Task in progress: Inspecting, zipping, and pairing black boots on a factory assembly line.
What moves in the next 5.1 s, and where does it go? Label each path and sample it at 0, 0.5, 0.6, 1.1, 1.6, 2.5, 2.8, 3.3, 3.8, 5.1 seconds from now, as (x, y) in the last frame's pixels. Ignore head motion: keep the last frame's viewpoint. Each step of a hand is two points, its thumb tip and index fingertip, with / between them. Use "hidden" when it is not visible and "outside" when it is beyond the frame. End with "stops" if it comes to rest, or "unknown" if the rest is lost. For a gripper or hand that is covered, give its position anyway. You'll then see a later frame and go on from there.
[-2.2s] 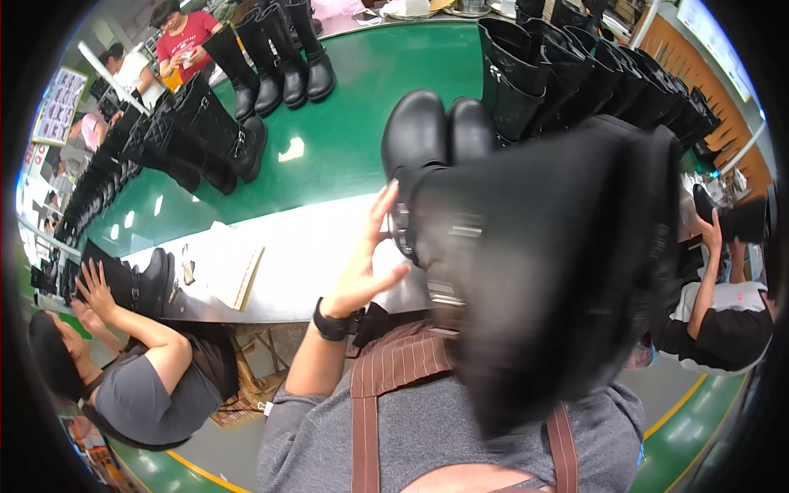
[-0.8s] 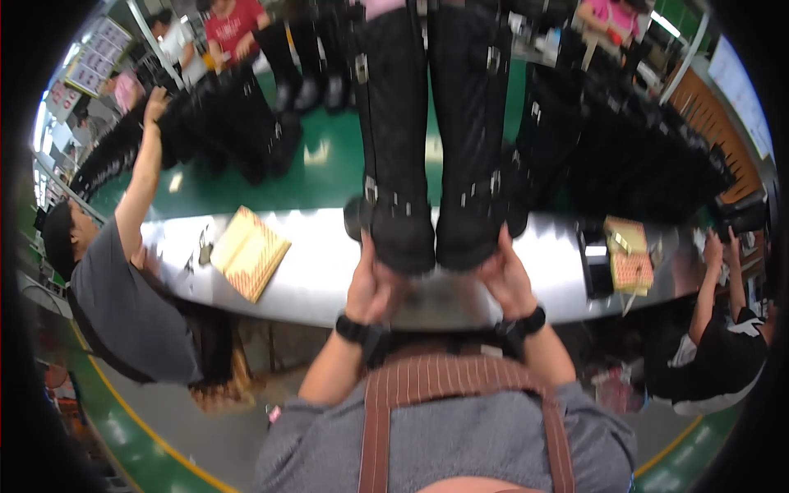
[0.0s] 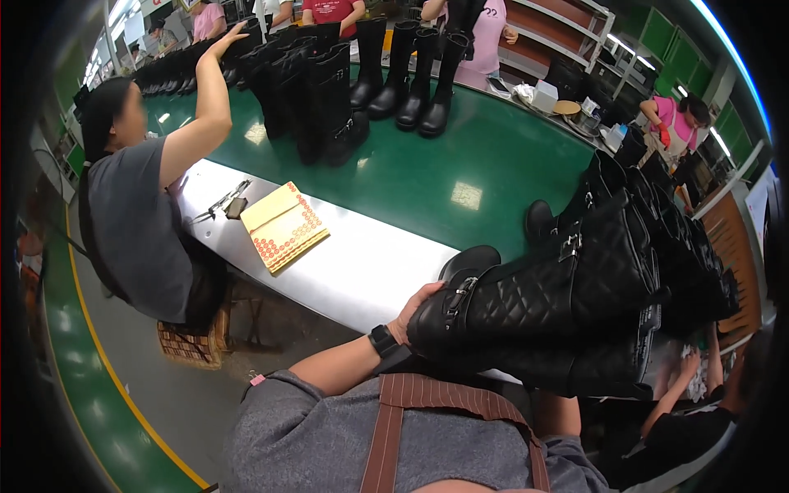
black quilted tall boot (left foot, first pair): (530, 290) (451, 193) (434, 196) (395, 189) (390, 183) (402, 168) (464, 218) (511, 203) (504, 171) (489, 113)
black quilted tall boot (right foot, first pair): (555, 360) (498, 210) (484, 208) (481, 206) (479, 199) (477, 187) (532, 264) (479, 251) (470, 256) (467, 103)
left hand: (434, 279)/(464, 285) (409, 251)/(447, 251) (397, 249)/(432, 247) (354, 237)/(379, 226) (356, 244)/(373, 228) (361, 254)/(399, 239) (404, 274)/(431, 271) (429, 296)/(422, 201) (442, 284)/(437, 235) (384, 210)/(387, 210)
right hand: (513, 330)/(528, 294) (510, 267)/(477, 258) (510, 264)/(478, 255) (514, 250)/(489, 240) (512, 253)/(486, 240) (481, 281)/(466, 261) (475, 331)/(496, 264) (461, 311)/(477, 271) (537, 299)/(548, 244) (484, 84)/(496, 61)

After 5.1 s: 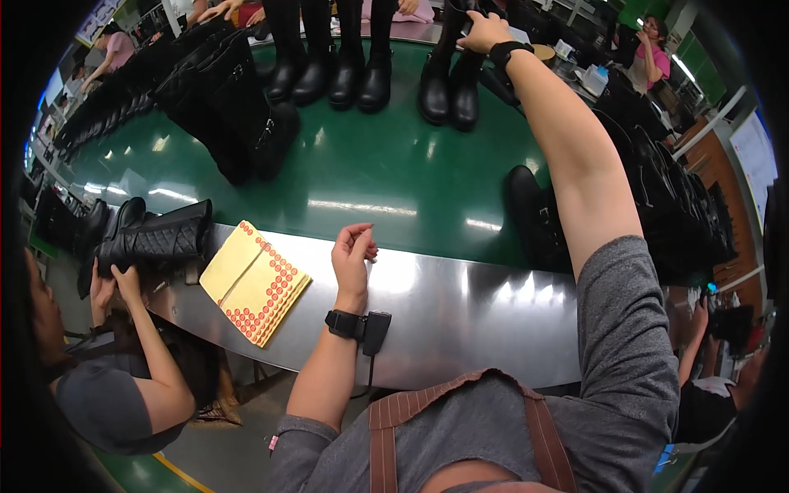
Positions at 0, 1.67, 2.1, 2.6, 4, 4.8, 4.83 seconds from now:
black quilted tall boot (left foot, first pair): (466, 76) (447, 79) (443, 86) (440, 87) hidden hidden hidden
black quilted tall boot (right foot, first pair): (438, 68) (423, 73) (418, 82) (416, 83) (466, 79) stops
black quilted tall boot (left foot, second pair): (542, 216) (542, 216) (542, 216) (542, 216) (520, 140) (427, 241) (426, 241)
black quilted tall boot (right foot, second pair): hidden hidden hidden hidden (592, 217) (646, 316) (642, 319)
left hand: (366, 230)/(369, 226) (433, 120)/(423, 120) (433, 118)/(429, 116) (442, 126)/(424, 116) (573, 191)/(562, 179) (495, 328)/(466, 337) (495, 333)/(461, 341)
right hand: (456, 42)/(467, 12) (556, 353)/(560, 351) (557, 355)/(560, 354) (558, 355)/(561, 354) (558, 345)/(575, 327) (595, 327)/(604, 318) (590, 331)/(601, 320)

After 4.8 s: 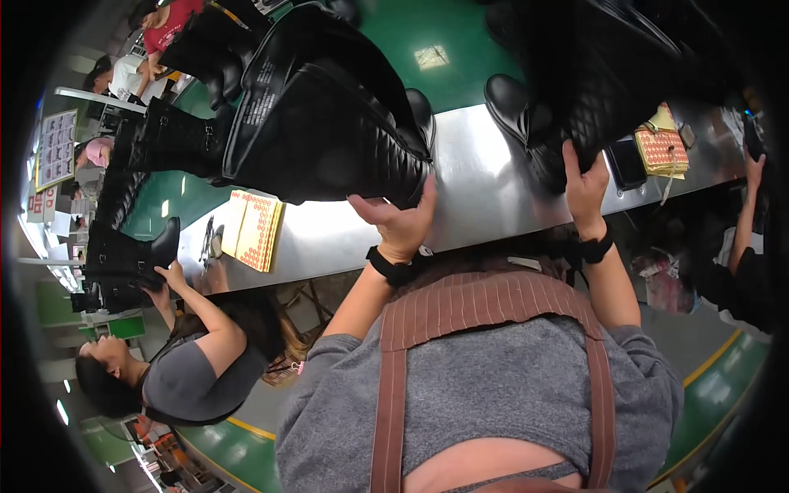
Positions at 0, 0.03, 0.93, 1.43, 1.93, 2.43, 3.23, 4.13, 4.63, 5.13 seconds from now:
black quilted tall boot (left foot, second pair): (339, 129) (340, 130) (332, 131) (340, 127) (315, 123) (312, 124) (329, 106) stops
black quilted tall boot (right foot, second pair): (592, 92) (591, 100) (582, 82) (582, 82) (582, 82) (582, 82) (609, 70) (605, 103) (616, 88) (576, 83)
left hand: (426, 176)/(345, 188) (431, 181)/(344, 194) (417, 193)/(403, 179) (418, 190)/(398, 176) (330, 190)/(289, 157) (244, 78)/(243, 37) (111, 237)/(95, 168) (523, 155)/(516, 150) (537, 43)/(554, 89) (387, 219)/(354, 210)
right hand: (568, 143)/(577, 130) (566, 150)/(578, 134) (419, 170)/(431, 185) (372, 100)/(389, 141) (359, 70)/(376, 116) (346, 73)/(360, 114) outside/(631, 3) (584, 190)/(586, 137) (543, 179)/(549, 159) (537, 183)/(541, 147)

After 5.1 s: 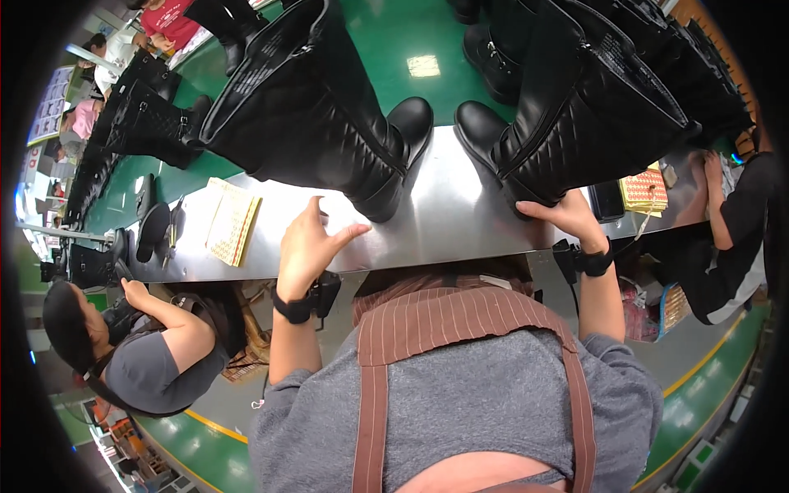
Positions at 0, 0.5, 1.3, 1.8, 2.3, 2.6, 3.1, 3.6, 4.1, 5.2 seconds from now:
black quilted tall boot (left foot, second pair): (320, 123) (347, 151) (337, 216) (349, 99) (312, 97) (316, 98) (309, 101) (300, 106) (455, 122) (408, 139)
black quilted tall boot (right foot, second pair): (573, 117) (561, 147) (482, 209) (463, 83) (424, 63) (426, 65) (420, 46) (457, 79) (551, 146) (554, 143)
left hand: (371, 227)/(337, 214) (399, 164)/(411, 149) (395, 173)/(405, 150) (336, 149)/(370, 132) (307, 164)/(332, 142) (310, 163)/(333, 143) unknown
right hand: (522, 208)/(529, 174) (512, 181)/(497, 162) (498, 120)/(471, 110) (486, 120)/(446, 123) (472, 124)/(444, 121) (472, 121)/(446, 119) (467, 133)/(436, 128) (441, 196)/(461, 110) (498, 170)/(494, 132) (513, 161)/(504, 131)

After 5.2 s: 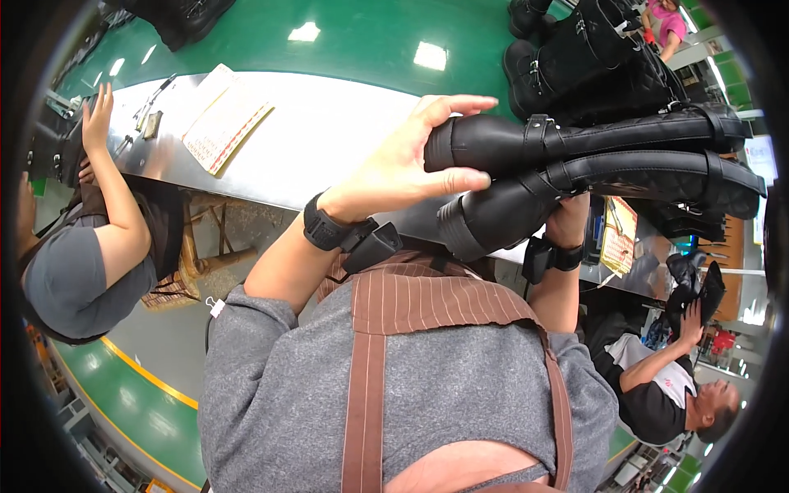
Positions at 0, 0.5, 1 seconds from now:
black quilted tall boot (left foot, second pair): (573, 139) (575, 144) (565, 158)
black quilted tall boot (right foot, second pair): (579, 185) (579, 186) (580, 203)
left hand: (482, 174)/(485, 108) (478, 158)/(488, 117) (423, 124)/(451, 105)
right hand: (551, 185)/(554, 157) (550, 179)/(551, 149) (550, 165)/(543, 141)

